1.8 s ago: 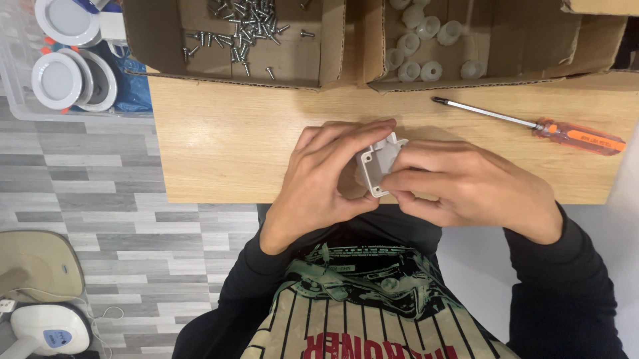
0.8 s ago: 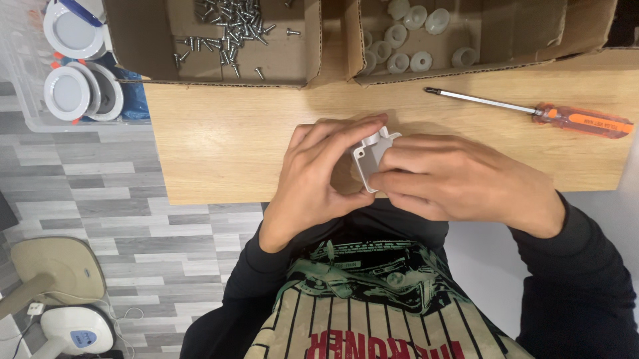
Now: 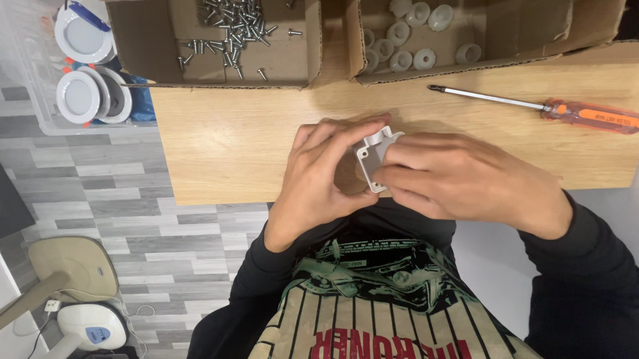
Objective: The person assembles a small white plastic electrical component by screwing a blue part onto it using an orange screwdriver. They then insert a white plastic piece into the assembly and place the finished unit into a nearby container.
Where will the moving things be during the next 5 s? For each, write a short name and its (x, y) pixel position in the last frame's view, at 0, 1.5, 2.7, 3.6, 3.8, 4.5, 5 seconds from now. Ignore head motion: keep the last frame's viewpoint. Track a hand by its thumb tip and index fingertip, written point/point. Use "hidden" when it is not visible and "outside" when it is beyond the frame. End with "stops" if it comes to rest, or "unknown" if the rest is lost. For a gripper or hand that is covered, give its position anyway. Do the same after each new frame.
white square plastic housing: (378, 160) (379, 164) (377, 162) (390, 168) (403, 172) stops
thin white half-round sheet: hidden hidden hidden (470, 138) (476, 150) hidden hidden
left hand: (380, 193)/(378, 125) (377, 192)/(377, 127) (385, 191)/(378, 127) (390, 191)/(387, 135) (410, 196)/(394, 140) (418, 191)/(400, 151) (420, 190)/(403, 151)
right hand: (385, 180)/(385, 181) (381, 156)/(389, 158) (394, 158)/(395, 153) (450, 146)/(463, 124) (450, 152)/(469, 132) (429, 154)/(420, 154) (427, 159)/(417, 160)

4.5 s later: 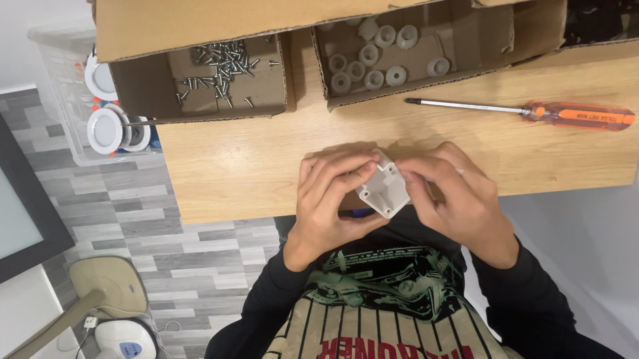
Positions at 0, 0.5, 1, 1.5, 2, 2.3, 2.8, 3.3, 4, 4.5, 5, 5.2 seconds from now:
thin white half-round sheet: hidden hidden (450, 177) (444, 177) (457, 181) (465, 177) (456, 172) (440, 176) (455, 173) (452, 171) (458, 175) (457, 178)
left hand: (400, 202)/(375, 166) (401, 201)/(377, 166) (399, 202)/(375, 167) (400, 202)/(375, 167) (398, 201)/(365, 172) (397, 207)/(361, 163) (389, 220)/(361, 166) (393, 206)/(367, 165) (394, 206)/(371, 161) stops
right hand: (406, 166)/(396, 167) (403, 172)/(393, 173) (407, 169)/(397, 172) (403, 173)/(393, 177) (443, 174)/(443, 168) (454, 170)/(452, 165) (440, 174)/(445, 159) (431, 178)/(429, 168) (441, 169)/(411, 175) (436, 170)/(409, 175) (434, 175)/(411, 177) (425, 180)/(409, 177)

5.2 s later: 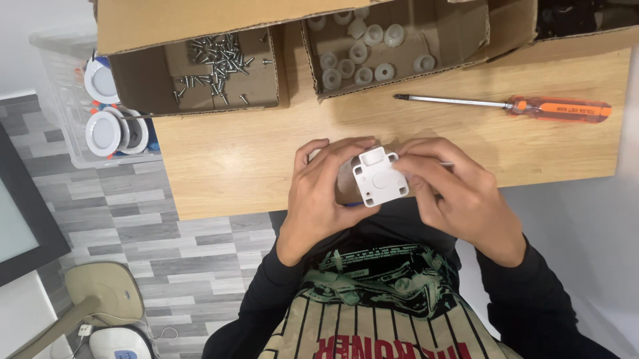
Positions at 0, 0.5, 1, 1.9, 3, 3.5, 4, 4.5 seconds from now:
white square plastic housing: (379, 177) (370, 177) (369, 179) (368, 179) (354, 215) (510, 70) outside hidden
thin white half-round sheet: (441, 164) (410, 181) (405, 182) hidden (400, 144) stops
left hand: (383, 199)/(363, 152) (380, 200)/(364, 153) (385, 197)/(366, 153) (383, 200)/(365, 148) (370, 236)/(330, 173) (367, 218)/(346, 186) (356, 212)/(345, 195) (207, 207)/(189, 202)
right hand: (412, 167)/(396, 165) (377, 192)/(371, 189) (375, 196)/(365, 196) (377, 188)/(365, 186) (349, 226)/(362, 171) (479, 101)/outside outside (517, 152)/(530, 133)

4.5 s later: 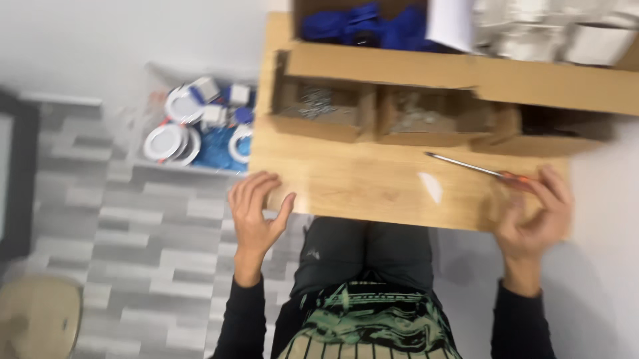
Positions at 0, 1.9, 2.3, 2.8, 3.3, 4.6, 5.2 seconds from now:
white socket unit with blue cover: hidden (229, 122) (229, 172) (382, 197) (403, 199) (406, 199) (412, 204)
small round white plastic cap: hidden hidden hidden (389, 189) (412, 199) (412, 197) (422, 199)
left hand: (289, 194)/(278, 186) (227, 130)/(211, 117) (214, 174)/(217, 158) (390, 194)/(396, 181) (417, 205)/(428, 191) (435, 212)/(432, 190) (432, 208)/(439, 195)
right hand: (521, 194)/(529, 182) (501, 201)/(502, 188) (506, 206)/(510, 199) (463, 213)/(470, 201) (394, 215)/(415, 178) (402, 209)/(417, 182) (397, 211)/(421, 180)

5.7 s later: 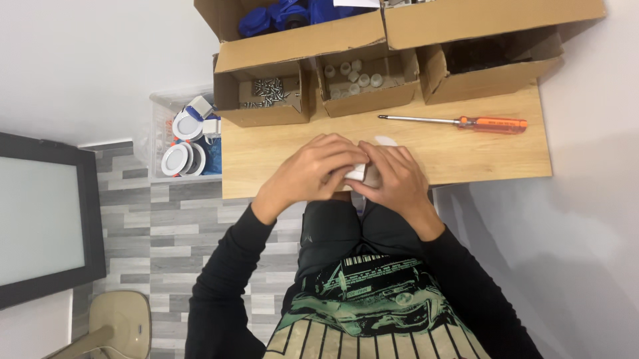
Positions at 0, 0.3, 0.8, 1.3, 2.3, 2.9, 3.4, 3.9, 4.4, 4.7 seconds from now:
white socket unit with blue cover: (352, 172) (353, 170) (348, 162) (346, 160) (347, 159) (325, 149) (346, 147) (349, 141) stops
small round white plastic cap: (343, 143) (337, 132) (327, 114) (289, 104) (358, 68) stops
orange-handled screwdriver: (456, 122) (456, 122) (456, 122) (456, 122) (456, 122) (469, 147) (462, 186) (456, 180) stops
left hand: (353, 168)/(368, 163) (364, 170)/(365, 157) (334, 123)/(331, 110) (275, 99)/(295, 85) (345, 166)/(362, 169) (321, 171)/(324, 129) (365, 167)/(354, 129) (372, 158)/(358, 124) stops
right hand: (348, 177)/(361, 141) (347, 178)/(361, 144) (345, 177)/(360, 143) (341, 173)/(358, 140) (468, 133)/(483, 105) (497, 160)/(511, 149) (511, 187)/(507, 177) (504, 182)/(499, 171) (490, 183)/(484, 173) (486, 193)/(485, 175)

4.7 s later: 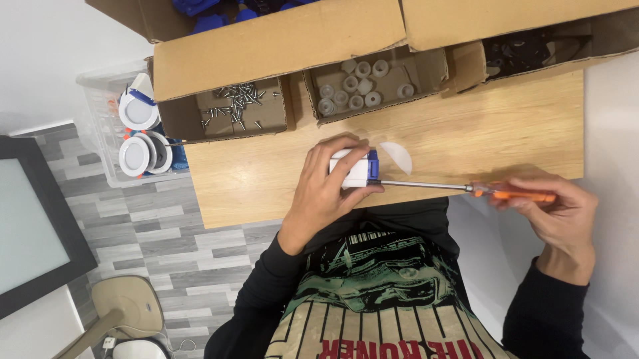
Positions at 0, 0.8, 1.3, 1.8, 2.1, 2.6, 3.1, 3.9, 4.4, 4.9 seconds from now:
left hand: (384, 188)/(366, 147) (385, 187)/(366, 146) (385, 186)/(366, 146) (385, 185)/(366, 146) (385, 184)/(366, 146) (374, 182)/(366, 147) stops
right hand: (512, 204)/(511, 183) (510, 206)/(517, 194) (511, 199)/(510, 185) (517, 194)/(508, 175) (509, 203)/(520, 189) (513, 193)/(513, 182) (519, 195)/(513, 173) (524, 192)/(514, 180) (521, 209)/(522, 185) (511, 207)/(524, 192)

